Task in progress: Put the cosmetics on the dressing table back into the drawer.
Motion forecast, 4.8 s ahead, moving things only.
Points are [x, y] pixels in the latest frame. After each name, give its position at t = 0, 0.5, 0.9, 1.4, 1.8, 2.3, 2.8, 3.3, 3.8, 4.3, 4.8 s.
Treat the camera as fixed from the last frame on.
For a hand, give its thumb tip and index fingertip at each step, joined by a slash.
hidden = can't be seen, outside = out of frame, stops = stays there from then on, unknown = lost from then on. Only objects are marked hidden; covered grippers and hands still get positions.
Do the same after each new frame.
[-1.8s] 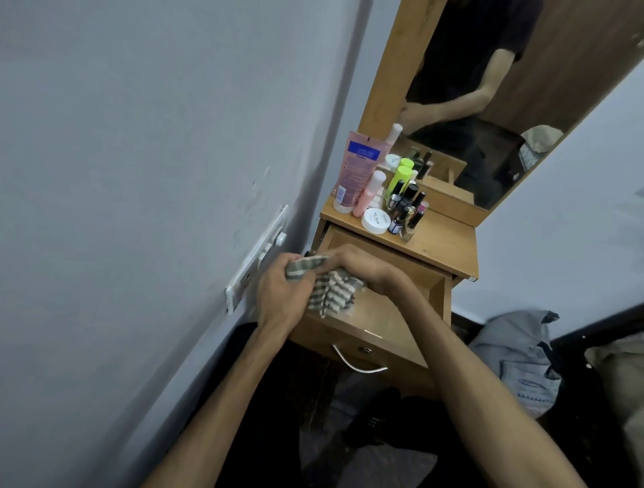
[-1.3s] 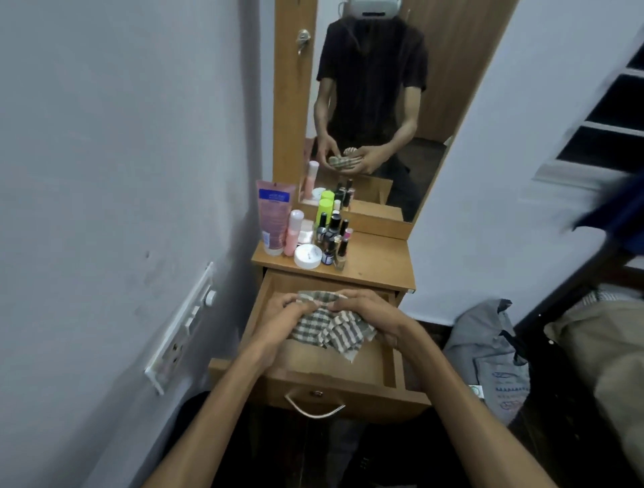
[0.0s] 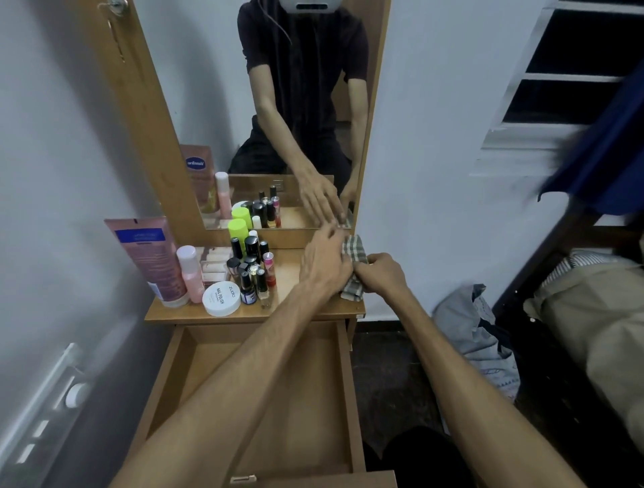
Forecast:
green checked cloth: [353, 268] [336, 263] [335, 263] [330, 259] [336, 274] stops
dark nail polish with black cap: [248, 289] [248, 289] [248, 289] [248, 289] [248, 289] [243, 281] [267, 316] [306, 344] [313, 336] stops
beige nail polish with black cap: [263, 289] [263, 289] [263, 289] [263, 289] [263, 289] [259, 287] [285, 319] [322, 342] [327, 335] [328, 334] [325, 340]
left hand: [342, 255]/[344, 233] [348, 275]/[336, 245] [346, 277]/[335, 248] [324, 277]/[325, 270] [226, 299]/[224, 297] [246, 277]/[238, 272] [272, 310]/[262, 314] [313, 347]/[305, 346] [314, 335]/[310, 330] [315, 335]/[311, 329] [286, 325]/[284, 323]
right hand: [354, 266]/[358, 277] [347, 266]/[340, 248] [346, 266]/[340, 247] [336, 258]/[330, 249] [271, 283]/[275, 279] [250, 275]/[258, 270] [277, 303]/[285, 302] [316, 342]/[319, 341] [324, 330]/[333, 339] [325, 333]/[337, 334] [309, 312]/[308, 310]

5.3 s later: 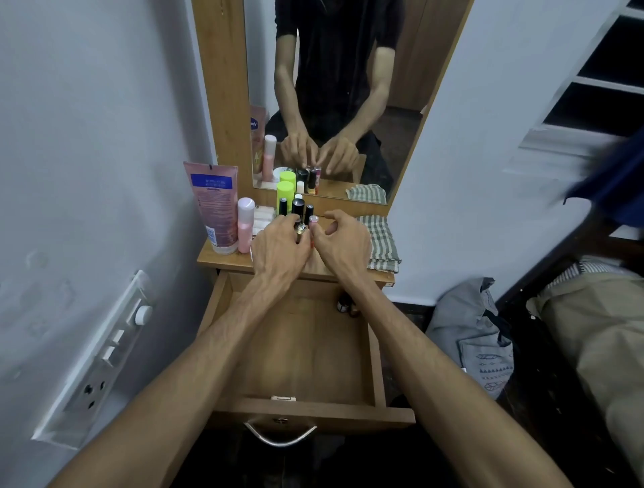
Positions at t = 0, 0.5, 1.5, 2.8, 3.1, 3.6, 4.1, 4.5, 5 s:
nail polish with gold cap: [300, 232] [302, 234] [333, 273] [350, 308] [350, 309] [347, 309] stops
red bottle with pink cap: [314, 227] [316, 230] [356, 287] [360, 308] [361, 309] hidden hidden hidden hidden
left hand: [307, 224]/[295, 215] [308, 229]/[300, 225] [341, 275]/[331, 268] [351, 311]/[348, 305] [350, 314]/[346, 304] [313, 261]/[313, 258] [281, 229]/[274, 209] [282, 226]/[277, 212] [291, 233]/[285, 224]
right hand: [314, 217]/[326, 210] [316, 216]/[320, 216] [361, 270]/[361, 270] [359, 306]/[363, 302] [360, 310]/[364, 298] [336, 268]/[336, 265] [299, 230]/[299, 216] [292, 229]/[288, 215] [300, 240]/[295, 230]

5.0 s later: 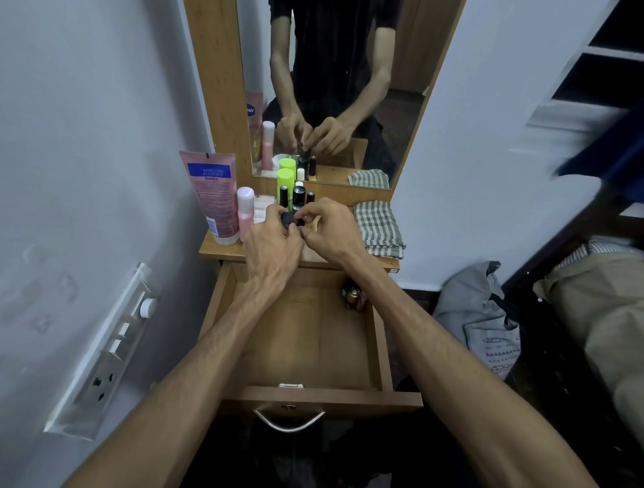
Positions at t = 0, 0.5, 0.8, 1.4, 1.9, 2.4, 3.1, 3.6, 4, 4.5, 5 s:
nail polish with grey cap: [287, 220] [328, 261] [341, 284] [356, 302] [355, 301] [352, 305] [352, 305] [352, 305] hidden hidden hidden
small nail polish with dark cap: [300, 222] [342, 266] [353, 289] [368, 302] [367, 301] [362, 307] [362, 307] [362, 307] hidden hidden hidden
brown nail polish with grey cap: [297, 218] [297, 218] [297, 218] [297, 218] [297, 218] [297, 218] [299, 213] [324, 254] [347, 309] [354, 317] [354, 315]
orange nail polish with black cap: [311, 197] [311, 197] [311, 197] [311, 197] [311, 197] [311, 197] [310, 204] [344, 252] [365, 310] stops
left hand: [292, 221]/[285, 212] [336, 263]/[325, 255] [349, 288]/[339, 282] [362, 304]/[356, 292] [360, 308]/[354, 293] [316, 249]/[314, 246] [304, 209]/[291, 209] [335, 255]/[323, 250] [360, 316]/[349, 306] [362, 320]/[355, 309] [359, 320]/[352, 303]
right hand: [302, 228]/[296, 218] [343, 271]/[338, 263] [353, 294]/[348, 286] [367, 305]/[363, 295] [365, 306]/[362, 295] [337, 249]/[335, 245] [311, 201]/[313, 196] [344, 242]/[345, 239] [368, 299]/[369, 296] [365, 314]/[367, 309] [367, 318]/[366, 306]

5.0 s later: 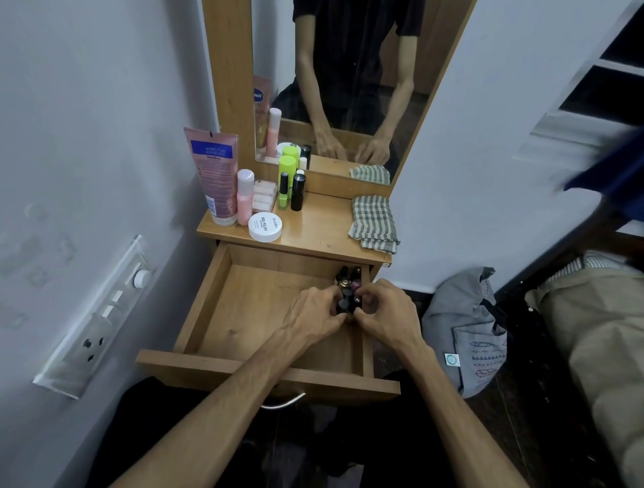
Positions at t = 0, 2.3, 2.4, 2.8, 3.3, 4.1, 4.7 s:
green nail polish with black cap: [283, 190] hidden hidden hidden [341, 315] [338, 324] [338, 324]
black cosmetic bottle: [298, 192] [351, 277] [352, 287] [357, 311] [353, 316] [352, 323] [352, 323]
right hand: [355, 308]/[356, 297] [345, 278]/[351, 276] [345, 291]/[352, 286] [353, 318]/[358, 309] [349, 321]/[356, 310] [331, 217]/[328, 219] [301, 176]/[299, 172]

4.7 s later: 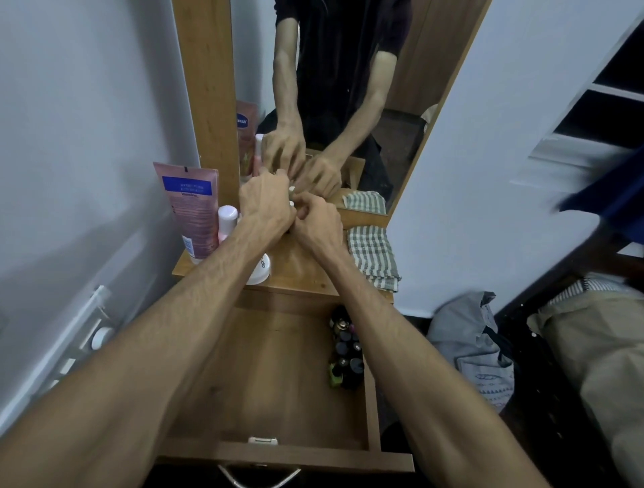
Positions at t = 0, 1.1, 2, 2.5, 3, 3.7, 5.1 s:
pink lotion tube: [192, 211] [192, 211] [192, 211] [192, 211] [192, 211] [197, 211] [250, 363]
pink bottle with pale cap: [227, 223] [227, 223] [227, 223] [227, 223] [227, 223] [227, 223] [294, 354]
lime green bottle: hidden [341, 331] [343, 393] [343, 389] [333, 404] stops
small dark bottle with white cap: [292, 205] [364, 329] [358, 392] [358, 391] [354, 400] stops
left hand: [287, 201]/[277, 184] [358, 317]/[346, 301] [349, 398]/[344, 384] [353, 396]/[345, 378] [329, 369]/[322, 356] [183, 207]/[155, 176] [192, 332]/[206, 317]
right hand: [291, 209]/[289, 204] [359, 323]/[355, 322] [355, 393]/[355, 386] [355, 395]/[355, 383] [345, 366]/[342, 362] [233, 225]/[246, 207] [284, 344]/[287, 330]

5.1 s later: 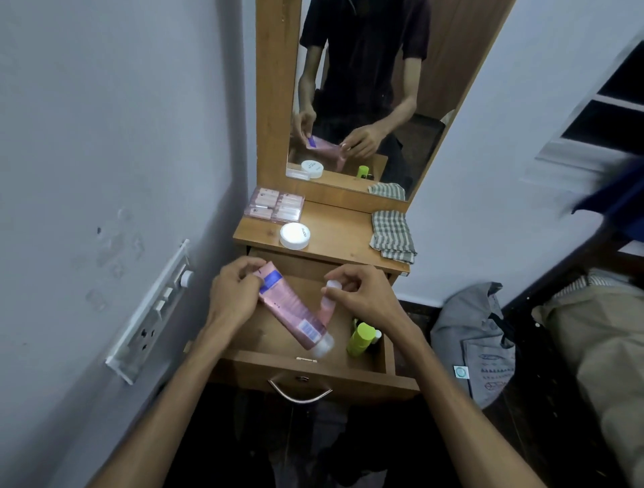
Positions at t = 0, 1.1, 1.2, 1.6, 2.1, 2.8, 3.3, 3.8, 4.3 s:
pink lotion tube: [292, 309] [301, 333] [294, 331] [286, 324] [285, 327] [292, 329] [295, 339] [295, 337] [289, 331]
pink bottle with pale cap: [328, 302] [330, 312] [327, 313] [335, 323] [351, 352] [347, 360] stops
left hand: [255, 275]/[265, 265] [263, 309]/[272, 317] [259, 301]/[267, 309] [257, 280]/[258, 292] [266, 293]/[264, 293] [272, 310]/[265, 304] [280, 333]/[276, 317] [279, 328]/[279, 314] [258, 214]/[263, 215]
right hand: [324, 288]/[326, 280] [327, 299]/[329, 294] [325, 300]/[327, 293] [333, 311]/[333, 303] [339, 350]/[332, 339] [335, 337]/[320, 331] [321, 335]/[313, 326] [315, 328]/[311, 319] [314, 235]/[309, 236]

